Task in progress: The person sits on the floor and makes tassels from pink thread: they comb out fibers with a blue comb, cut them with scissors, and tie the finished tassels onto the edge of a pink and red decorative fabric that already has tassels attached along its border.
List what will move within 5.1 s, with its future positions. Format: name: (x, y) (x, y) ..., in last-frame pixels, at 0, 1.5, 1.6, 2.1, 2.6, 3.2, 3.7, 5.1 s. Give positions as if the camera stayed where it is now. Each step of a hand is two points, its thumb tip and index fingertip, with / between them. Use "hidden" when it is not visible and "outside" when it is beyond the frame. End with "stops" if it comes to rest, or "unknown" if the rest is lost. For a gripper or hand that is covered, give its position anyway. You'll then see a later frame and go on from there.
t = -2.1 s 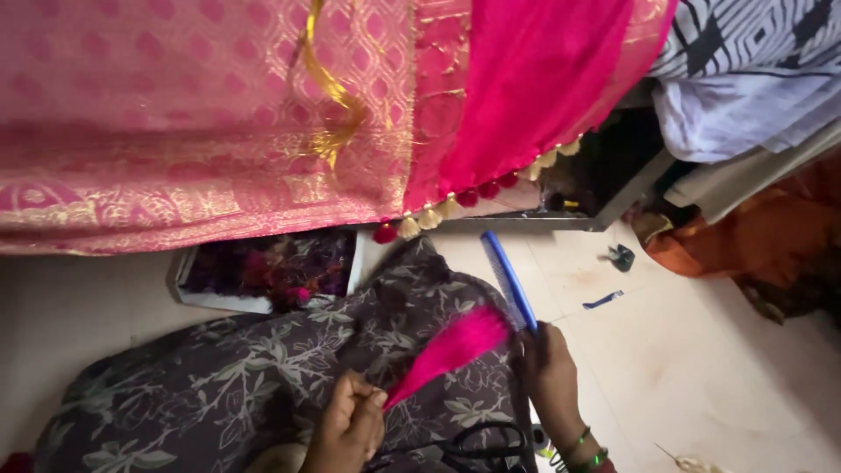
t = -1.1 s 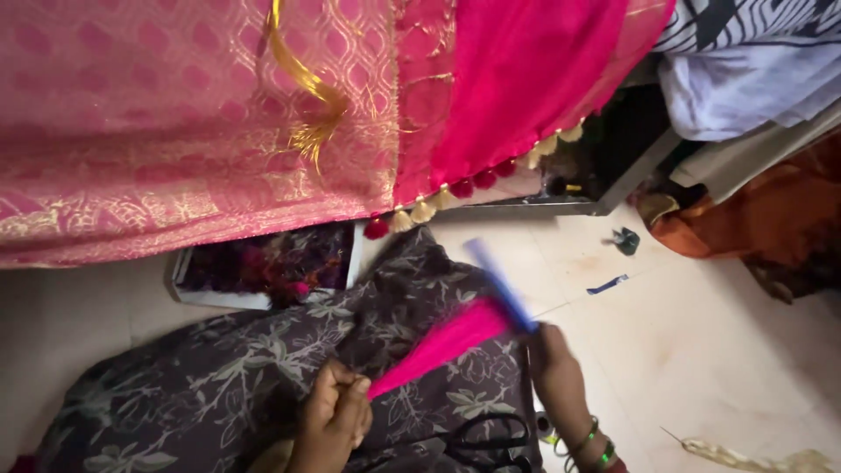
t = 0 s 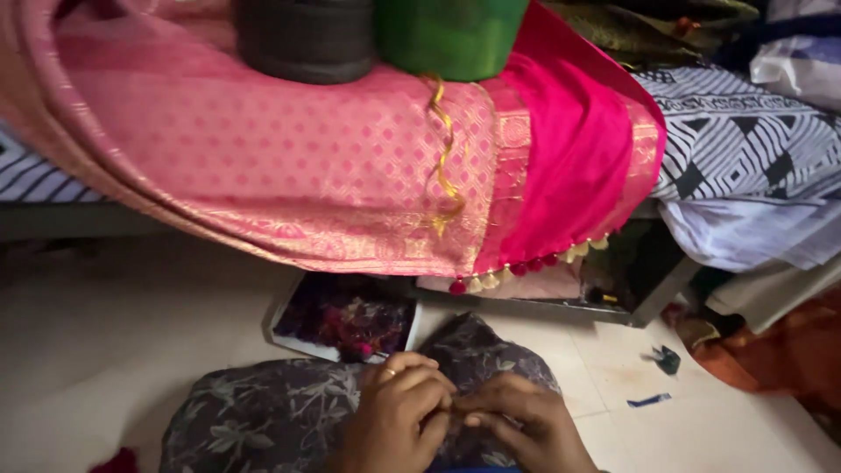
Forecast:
bundle of pink thread: hidden (478, 334) (478, 337) (467, 336) hidden hidden (482, 306) (486, 346)
left hand: (448, 416)/(442, 403) (462, 309)/(464, 292) (464, 310)/(466, 291) (463, 297)/(470, 304) (474, 294)/(481, 292) (481, 300)/(485, 281) (468, 296)/(482, 303) (448, 307)/(454, 296)
right hand: (473, 422)/(467, 401) (484, 330)/(477, 325) (486, 331)/(479, 326) (474, 335)/(465, 332) (486, 334)/(491, 310) (494, 303)/(498, 290) (508, 286)/(510, 285) unknown

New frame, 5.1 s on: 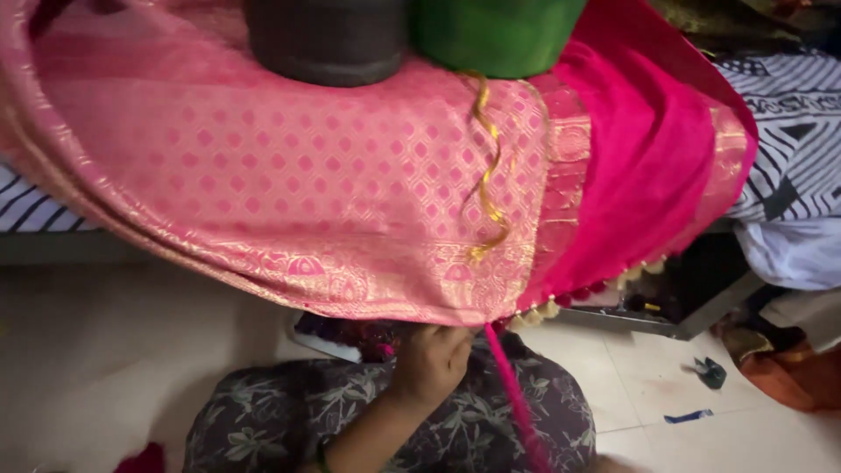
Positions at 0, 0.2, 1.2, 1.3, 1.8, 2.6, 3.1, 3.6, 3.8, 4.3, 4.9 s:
blue comb: hidden hidden outside outside (593, 354) (545, 384) (512, 437) outside stops
bundle of pink thread: (513, 388) (460, 382) (451, 360) (451, 349) (452, 365) (459, 344) (449, 366) (460, 364) (461, 382) (492, 376) (472, 369)
left hand: (470, 337)/(477, 326) (471, 336)/(482, 334) (472, 312)/(470, 290) (475, 306)/(472, 282) (478, 309)/(485, 317) (470, 309)/(477, 321) (470, 309)/(479, 320) (463, 357)/(471, 362) (465, 335)/(467, 327) (481, 334)/(490, 327) (485, 338)/(490, 334)

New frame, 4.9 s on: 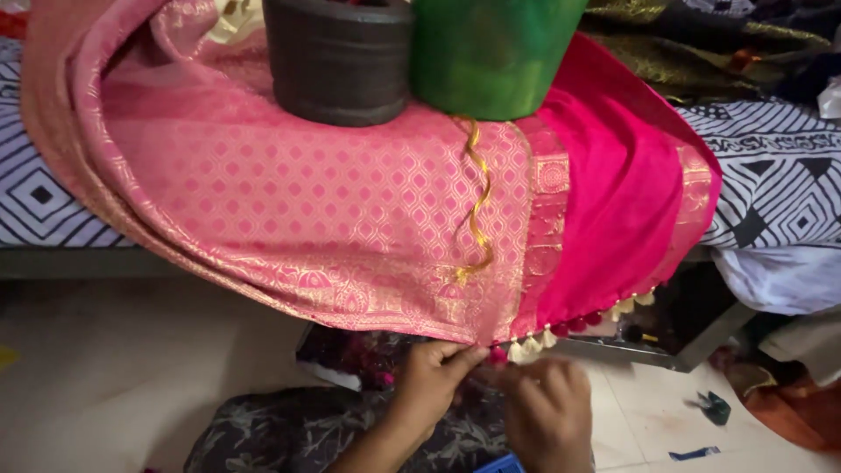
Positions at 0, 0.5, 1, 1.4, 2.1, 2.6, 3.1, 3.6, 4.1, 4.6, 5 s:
bundle of pink thread: (470, 381) (461, 379) (463, 400) (461, 391) (467, 369) (461, 365) (457, 392) (468, 364) (458, 373) (466, 360) (468, 358)
left hand: (482, 352)/(487, 348) (463, 336)/(472, 336) (471, 349)/(480, 346) (476, 344)/(485, 350) (468, 357)/(471, 347) (468, 356)/(466, 348) (464, 352)/(465, 350) (467, 358)/(465, 347) (467, 355)/(463, 347) (469, 350)/(462, 345) (477, 357)/(463, 348)
right hand: (509, 384)/(501, 369) outside/(704, 465) (479, 407)/(463, 355) (482, 397)/(490, 364) (462, 360)/(434, 339) (474, 348)/(458, 323) (507, 384)/(495, 372) (467, 343)/(452, 324) (491, 372)/(477, 361) (486, 332)/(481, 323) (487, 342)/(481, 349)

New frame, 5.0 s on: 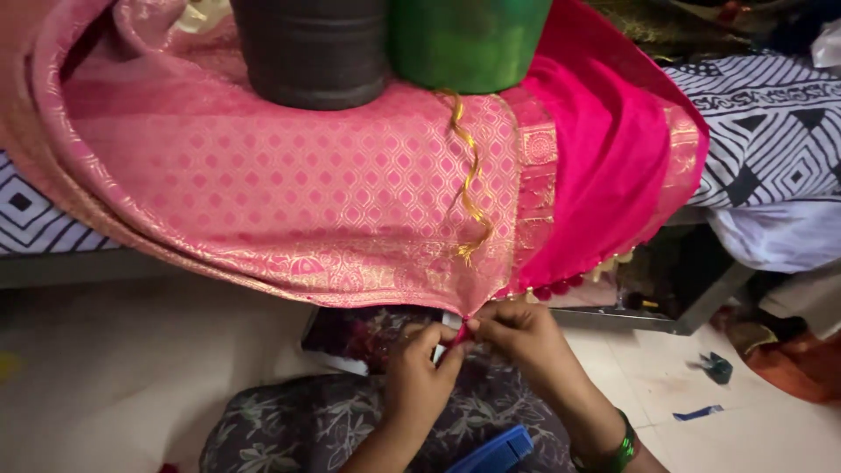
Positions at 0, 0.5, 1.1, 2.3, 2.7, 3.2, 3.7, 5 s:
left hand: (467, 341)/(452, 333) (447, 322)/(438, 319) (474, 342)/(472, 334) (464, 356)/(462, 348) (459, 348)/(453, 333) (441, 334)/(446, 317) (440, 336)/(445, 321) (456, 321)/(457, 315)
right hand: (477, 324)/(471, 333) (469, 329)/(469, 337) (495, 346)/(489, 337) (484, 310)/(481, 302) (473, 335)/(473, 338) (481, 336)/(483, 325) (481, 329)/(482, 320) (482, 345)/(473, 331)

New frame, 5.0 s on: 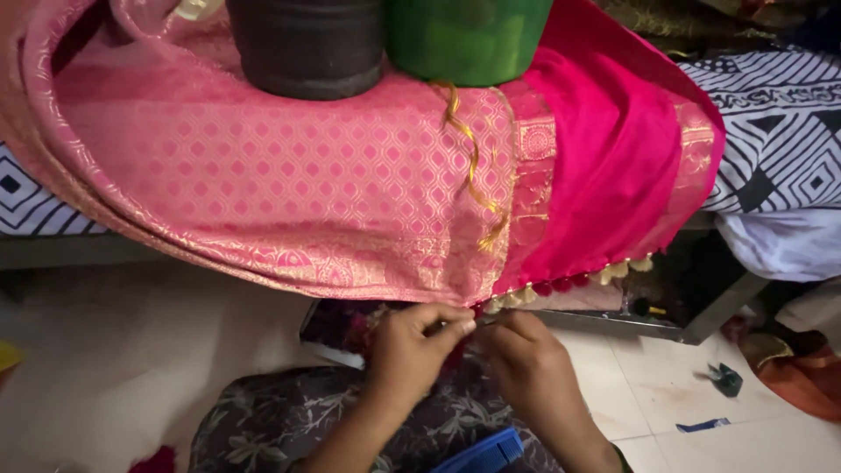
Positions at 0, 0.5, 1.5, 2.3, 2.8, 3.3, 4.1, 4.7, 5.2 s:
bundle of pink thread: (459, 348) (448, 361) (454, 365) (442, 346) (431, 340) (442, 346) (447, 341) (451, 346) (441, 365)
black-handled scissors: hidden hidden hidden hidden hidden (528, 410) (573, 359) (519, 330) (532, 338)
left hand: (462, 322)/(463, 316) (446, 329)/(444, 329) (440, 314)/(439, 312) (440, 343)/(439, 343) (439, 324)/(433, 322) (429, 335)/(425, 339) (454, 318)/(461, 317) (449, 329)/(457, 334) (443, 334)/(446, 330)
right hand: (487, 348)/(478, 332) (463, 333)/(459, 307) (490, 329)/(494, 329) unknown

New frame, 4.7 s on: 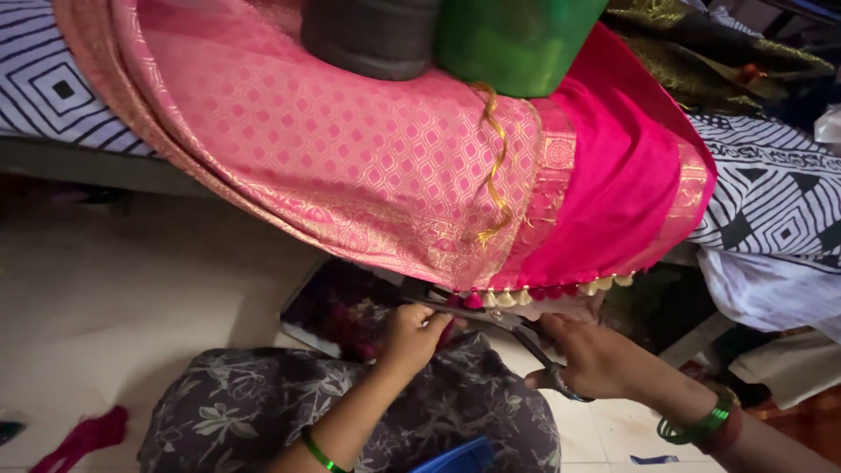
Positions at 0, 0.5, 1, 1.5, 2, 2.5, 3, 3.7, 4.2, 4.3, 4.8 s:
blue comb: (455, 459) (455, 459) (455, 459) (455, 459) (455, 459) (455, 459) (455, 459) (455, 459) (545, 415) (609, 412) (594, 394)
bundle of pink thread: (448, 328) (436, 345) (316, 385) (316, 399) (374, 339) (583, 322) (465, 347) (425, 370) (568, 361) (600, 359) (532, 408)
black-handled scissors: (510, 326) (521, 336) (493, 425) outside stops
left hand: (449, 312)/(455, 319) (443, 315)/(445, 313) (294, 376)/(307, 379) (287, 370)/(304, 371) (374, 307)/(386, 310) (403, 327)/(393, 329) (413, 368)/(418, 360) (449, 355)/(454, 352) (574, 341)/(575, 338) (618, 345)/(622, 340) (489, 424)/(495, 430)
right hand: (528, 383)/(538, 331) (539, 398)/(548, 362) unknown

